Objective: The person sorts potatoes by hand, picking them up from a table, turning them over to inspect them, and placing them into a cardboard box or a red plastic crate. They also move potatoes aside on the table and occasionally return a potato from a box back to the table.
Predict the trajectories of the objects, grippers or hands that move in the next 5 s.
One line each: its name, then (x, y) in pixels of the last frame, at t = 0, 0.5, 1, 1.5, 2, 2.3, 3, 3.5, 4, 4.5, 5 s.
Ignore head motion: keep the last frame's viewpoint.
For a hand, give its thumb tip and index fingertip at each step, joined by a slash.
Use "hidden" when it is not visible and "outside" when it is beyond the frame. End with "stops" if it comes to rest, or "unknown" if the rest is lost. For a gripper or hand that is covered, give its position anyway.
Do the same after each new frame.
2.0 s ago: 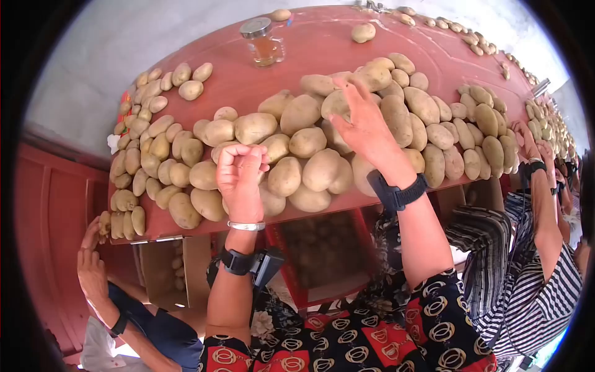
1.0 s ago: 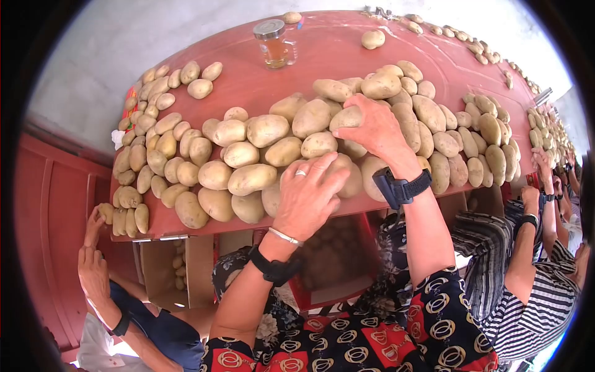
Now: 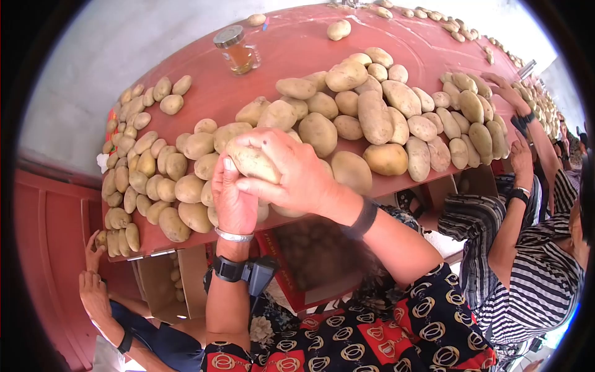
pale oblong potato: (253, 162) (250, 159) (251, 160) (248, 161) (251, 162) (264, 160) (311, 235) hidden hidden hidden hidden
large long potato: (374, 116) (374, 116) (374, 116) (374, 116) (374, 116) (374, 116) (374, 116) (371, 111) (326, 123) (281, 148) (271, 144)
left hand: (224, 162)/(234, 144) (224, 165)/(228, 150) (225, 169)/(220, 153) (225, 167)/(221, 150) (226, 171)/(223, 152) (243, 175)/(234, 170) (205, 165)/(227, 161) (231, 167)/(245, 159) (278, 180)/(272, 140) (293, 185)/(259, 135) (283, 180)/(247, 138)
right hand: (246, 187)/(243, 140) (242, 184)/(246, 136) (242, 183)/(246, 138) (240, 184)/(244, 139) (243, 185)/(245, 138) (252, 182)/(257, 147) (297, 155)/(299, 153) (360, 117)/(380, 89) (319, 149)/(322, 93) (268, 173)/(291, 111) (277, 166)/(292, 124)

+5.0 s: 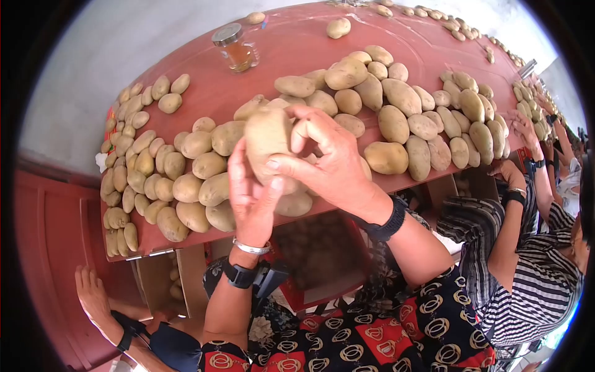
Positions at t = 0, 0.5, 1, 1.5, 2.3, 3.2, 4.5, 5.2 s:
large long potato: (269, 141) (295, 124) (369, 117) (376, 118) stops
smooth oval potato: (297, 174) (297, 174) (297, 174) (297, 174) (292, 179) (333, 149) hidden hidden
left hand: (282, 178)/(245, 136) (309, 186)/(261, 129) (266, 168)/(241, 139) (212, 167)/(201, 151) (216, 162)/(210, 152) (268, 177)/(264, 162) (278, 188)/(271, 162) (278, 190)/(267, 161)
right hand: (275, 164)/(290, 121) (293, 143)/(302, 93) (371, 113)/(371, 93) (358, 96)/(361, 77) (300, 188)/(290, 159) (349, 91)/(321, 101) (286, 160)/(279, 136) (284, 159)/(281, 144)

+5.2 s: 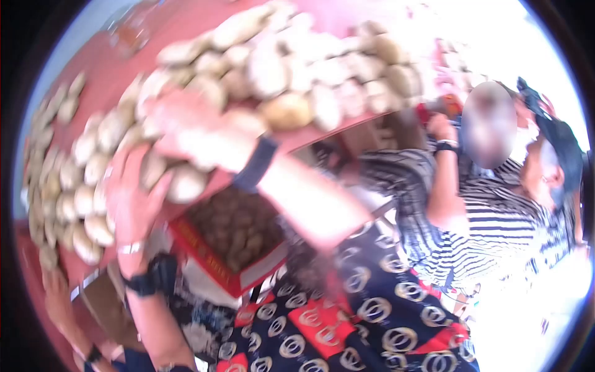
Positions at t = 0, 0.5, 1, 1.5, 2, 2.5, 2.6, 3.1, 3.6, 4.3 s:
speckled oval potato: (153, 123) (145, 127) (148, 129) (151, 146) (155, 148) (152, 152) (148, 151) (156, 127) (194, 223) hidden
left hand: (163, 175)/(145, 146) (155, 164)/(129, 132) (155, 155)/(132, 127) (161, 177)/(131, 144) (166, 178)/(135, 145) (170, 176)/(134, 155) (165, 174)/(128, 151) (152, 169)/(116, 148) (159, 183)/(155, 145) (143, 162)/(128, 131)
right hand: (164, 138)/(158, 122) (136, 123)/(143, 113) (139, 145)/(162, 101) (138, 171)/(164, 120) (137, 170)/(169, 120) (146, 179)/(162, 136) (141, 177)/(154, 128) (143, 152)/(141, 108) (200, 245)/(177, 230) (149, 120)/(160, 113)

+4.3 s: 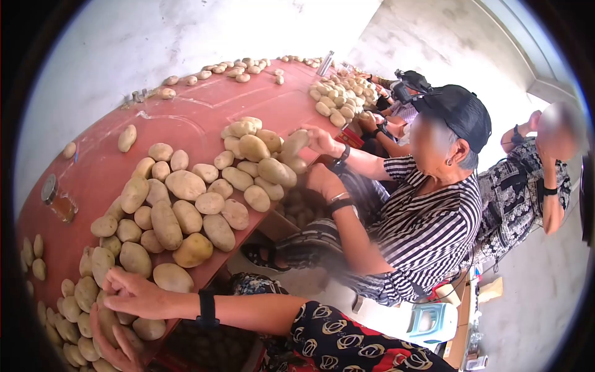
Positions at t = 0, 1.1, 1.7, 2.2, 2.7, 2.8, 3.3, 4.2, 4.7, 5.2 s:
large plump potato: (103, 265) (103, 265) (103, 265) (101, 267) (118, 275) (116, 269) (119, 274) (132, 264) stops
pale rounded potato: hidden hidden hidden hidden hidden hidden hidden hidden (89, 336) (211, 363)
left hand: (117, 326)/(98, 306) (104, 323)/(85, 304) (100, 317)/(81, 304) (109, 322)/(90, 306) (108, 322)/(90, 311) (107, 322)/(89, 313) (106, 324)/(89, 313) (108, 321)/(90, 309) (86, 349)/(77, 333) (208, 354)/(200, 353)
right hand: (109, 303)/(112, 294) (177, 369)/(163, 361) (116, 239)/(113, 246) (93, 277)/(87, 245) (95, 290)/(89, 264) (110, 304)/(94, 279) (117, 298)/(104, 277) (100, 247)/(96, 254) (118, 214)/(109, 227) (115, 207)/(104, 220)

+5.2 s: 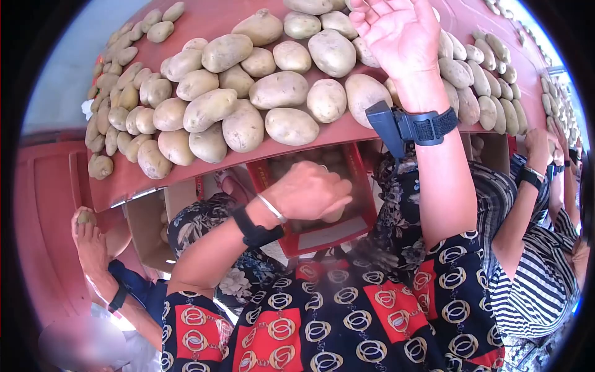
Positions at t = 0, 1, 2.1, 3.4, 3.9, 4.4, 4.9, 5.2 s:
elongated yellowish potato: (210, 109) (198, 109) (312, 180) hidden hidden hidden hidden hidden
thick oblong tan potato: (227, 52) (227, 52) (227, 52) (231, 49) (218, 51) (319, 183) hidden hidden
left hand: (339, 199)/(332, 192) (232, 114)/(223, 85) (310, 190)/(314, 168) (228, 64)/(216, 28) (218, 65)/(206, 41) (316, 196)/(328, 173) (243, 114)/(240, 80) (216, 96)/(211, 63)

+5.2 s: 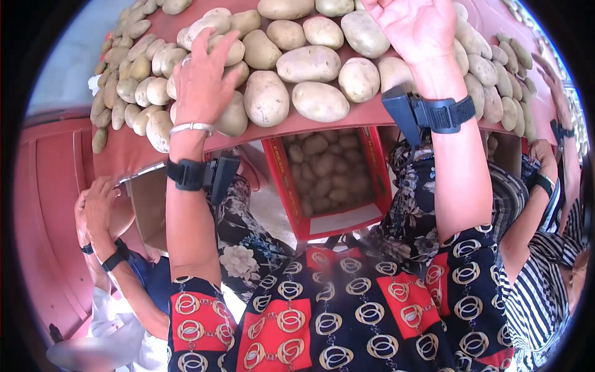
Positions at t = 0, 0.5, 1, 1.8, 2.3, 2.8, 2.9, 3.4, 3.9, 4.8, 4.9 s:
short oval tan potato: (226, 49) (216, 44) (330, 164) hidden hidden hidden hidden hidden hidden hidden hidden
roundish tan potato: (186, 81) (186, 81) (186, 81) (198, 81) (200, 74) (346, 186) (349, 176) hidden hidden hidden hidden
oblong beige potato: (206, 29) (206, 29) (206, 29) (206, 29) (206, 29) (206, 29) (206, 29) (206, 29) (198, 40) (188, 49) (197, 43)
left hand: (236, 68)/(234, 33) (236, 43)/(205, 29) (337, 186)/(342, 150) (210, 85)/(191, 61) (214, 69)/(195, 47) (339, 198)/(354, 175) (347, 186)/(363, 164) (230, 26)/outside (201, 56)/(183, 30) (197, 40)/(177, 38) (209, 27)/(182, 21)

